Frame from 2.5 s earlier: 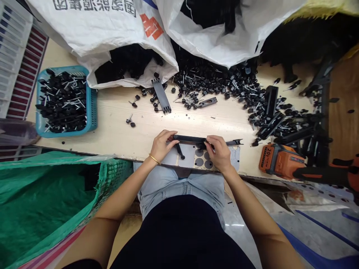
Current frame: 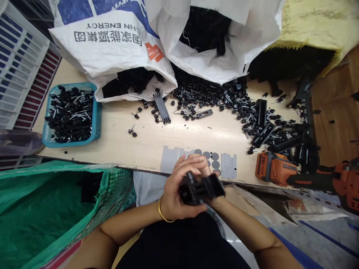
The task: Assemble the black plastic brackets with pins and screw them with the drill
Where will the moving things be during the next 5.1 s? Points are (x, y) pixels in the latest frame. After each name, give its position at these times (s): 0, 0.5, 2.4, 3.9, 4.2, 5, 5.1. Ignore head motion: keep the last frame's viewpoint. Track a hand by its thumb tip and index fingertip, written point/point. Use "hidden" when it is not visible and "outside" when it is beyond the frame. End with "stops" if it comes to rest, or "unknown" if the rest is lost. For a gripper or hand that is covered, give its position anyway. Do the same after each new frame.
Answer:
black folding bracket assembly: (200, 189) (192, 145) (199, 122) stops
ribbed black plastic plate: (162, 108) (162, 108) (204, 157) (200, 148) (201, 153) (204, 155) (202, 157)
short black slotted link: (204, 114) (204, 114) (204, 114) (184, 149) (188, 161) (192, 157) (191, 156)
left hand: (209, 213)/(201, 173) (201, 152)/(206, 144) (217, 179)/(225, 182) (186, 150)/(185, 145) (187, 151)/(189, 145) (190, 158)/(191, 155) (191, 157)/(191, 153)
right hand: (175, 191)/(172, 175) (207, 98)/(199, 102) (206, 153)/(204, 158) (199, 151)/(198, 144) (199, 156)/(200, 148) (201, 159)/(200, 149) (201, 161)/(200, 150)

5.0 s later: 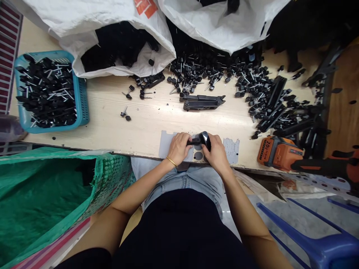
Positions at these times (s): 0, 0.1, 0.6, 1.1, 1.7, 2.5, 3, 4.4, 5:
ribbed black plastic plate: (206, 140) (204, 142) (204, 140) (202, 140) (203, 141) (195, 139) (183, 124) (194, 155) (199, 152)
short black slotted link: (194, 142) (193, 141) (196, 138) (195, 137) (195, 136) (180, 125) (179, 152) (195, 189) (183, 179)
black forked arm: hidden hidden hidden hidden hidden hidden (235, 150) (216, 129) (225, 138)
left hand: (191, 143)/(192, 140) (193, 143)/(192, 138) (197, 140)/(196, 134) (198, 136)/(201, 130) (198, 137)/(202, 132) (189, 138)/(197, 131) (185, 128)/(184, 123) (194, 160)/(194, 154) (195, 157)/(197, 149)

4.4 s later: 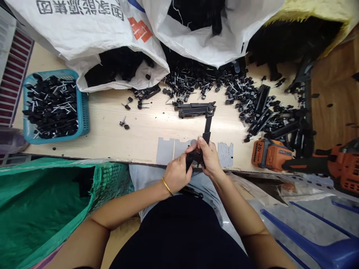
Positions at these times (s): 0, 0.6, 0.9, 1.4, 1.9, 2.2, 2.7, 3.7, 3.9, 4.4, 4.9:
ribbed black plastic plate: (190, 159) (195, 156) (186, 142) (186, 143) (186, 141) (188, 141) (186, 139) (186, 139) (185, 140) (188, 140) (189, 140)
short black slotted link: (192, 192) (181, 183) (169, 153) (169, 154) (169, 154) (172, 152) (172, 146) (171, 147) (171, 147) (170, 152) (171, 151)
black forked arm: (207, 133) (217, 141) (214, 145) (215, 144) (214, 140) (216, 143) (210, 145) (214, 144) stops
left hand: (189, 164)/(189, 158) (191, 160)/(192, 153) (188, 144)/(194, 138) (192, 148)/(194, 140) (195, 149)/(195, 140) (195, 142)/(198, 134) (143, 107)/(143, 101) (162, 131)/(162, 129) (167, 132)/(169, 130) (176, 140)/(178, 134) (177, 140)/(179, 133)
right hand: (199, 136)/(194, 149) (209, 136)/(202, 146) (210, 149)/(212, 157) (196, 148)/(197, 139) (206, 138)/(204, 132) (229, 100)/(229, 95) (216, 139)/(210, 136) (200, 146)/(202, 135) (201, 151)/(202, 135) (202, 150)/(204, 141) (201, 149)/(202, 139)

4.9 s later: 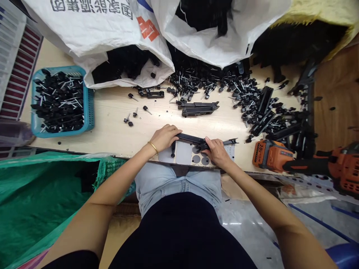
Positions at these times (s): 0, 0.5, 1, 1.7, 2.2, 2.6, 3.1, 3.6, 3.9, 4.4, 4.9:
ribbed black plastic plate: (191, 139) (196, 149) (195, 161) (191, 165) (197, 151) (194, 144) (179, 179) (216, 163) (197, 123) (198, 112) (196, 112)
short black slotted link: (173, 149) (188, 174) (204, 188) (197, 188) (195, 173) hidden hidden hidden hidden hidden hidden
black forked arm: (218, 144) (228, 133) (224, 136) (218, 133) (230, 130) (225, 130) (204, 181) (227, 161) hidden hidden hidden
left hand: (180, 138)/(182, 132) (192, 154)/(191, 150) (199, 165)/(198, 164) (194, 153)/(201, 153) (208, 185)/(204, 144) (190, 146)/(193, 133) (194, 203)/(195, 174) (221, 176)/(226, 151) (210, 133)/(214, 119) (211, 118)/(211, 99) (140, 73)/(135, 64)
right hand: (203, 148)/(205, 138) (229, 137)/(227, 131) (212, 134)/(209, 146) (204, 134)/(198, 147) (221, 123)/(211, 136) (212, 134)/(217, 129) (195, 202)/(208, 197) (201, 137)/(197, 139) (243, 104)/(242, 105) (241, 69)/(245, 71) (274, 87)/(278, 92)

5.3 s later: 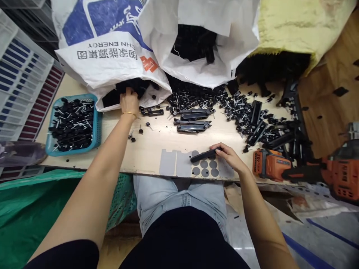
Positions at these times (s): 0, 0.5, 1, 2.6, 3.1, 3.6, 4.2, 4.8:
ribbed black plastic plate: (204, 155) (204, 166) (207, 159) (204, 157) (204, 157) (199, 152) stops
short black slotted link: hidden (170, 152) (172, 155) (172, 153) (177, 151) (181, 151) (191, 149) hidden
left hand: (136, 97)/(139, 99) (167, 154)/(174, 146) (175, 158)/(173, 152) (174, 148)/(174, 150) (180, 147)/(179, 147) (184, 150)/(185, 147) (193, 150)/(191, 145) (194, 148)/(195, 144)
right hand: (215, 149)/(212, 149) (206, 169)/(207, 160) (202, 165)/(210, 162) outside (240, 154)/(241, 146) (200, 151)/(198, 148) (197, 155)/(195, 145) (197, 156)/(194, 145)

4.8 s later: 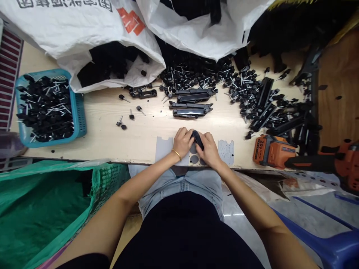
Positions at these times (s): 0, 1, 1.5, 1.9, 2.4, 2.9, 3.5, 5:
ribbed black plastic plate: (198, 140) (194, 145) (194, 145) (194, 142) (189, 138) (190, 152) (192, 163) (184, 138)
short black slotted link: hidden (177, 137) (178, 137) (177, 136) (168, 134) (190, 184) hidden (170, 147)
black forked arm: hidden hidden hidden (279, 65) (233, 146) (229, 140) (209, 136) (216, 145)
left hand: (194, 135)/(194, 131) (180, 135)/(182, 129) (180, 136)/(182, 129) (178, 135)/(180, 125) (188, 142)/(191, 137) (196, 154)/(197, 151) (191, 167)/(194, 156) (147, 112)/(142, 104)
right hand: (197, 144)/(194, 131) (240, 61)/(245, 56) (266, 42)/(264, 47) (266, 81)/(269, 73) (232, 131)/(237, 125) (221, 140)/(225, 145) (196, 141)/(198, 151) (249, 105)/(247, 99)

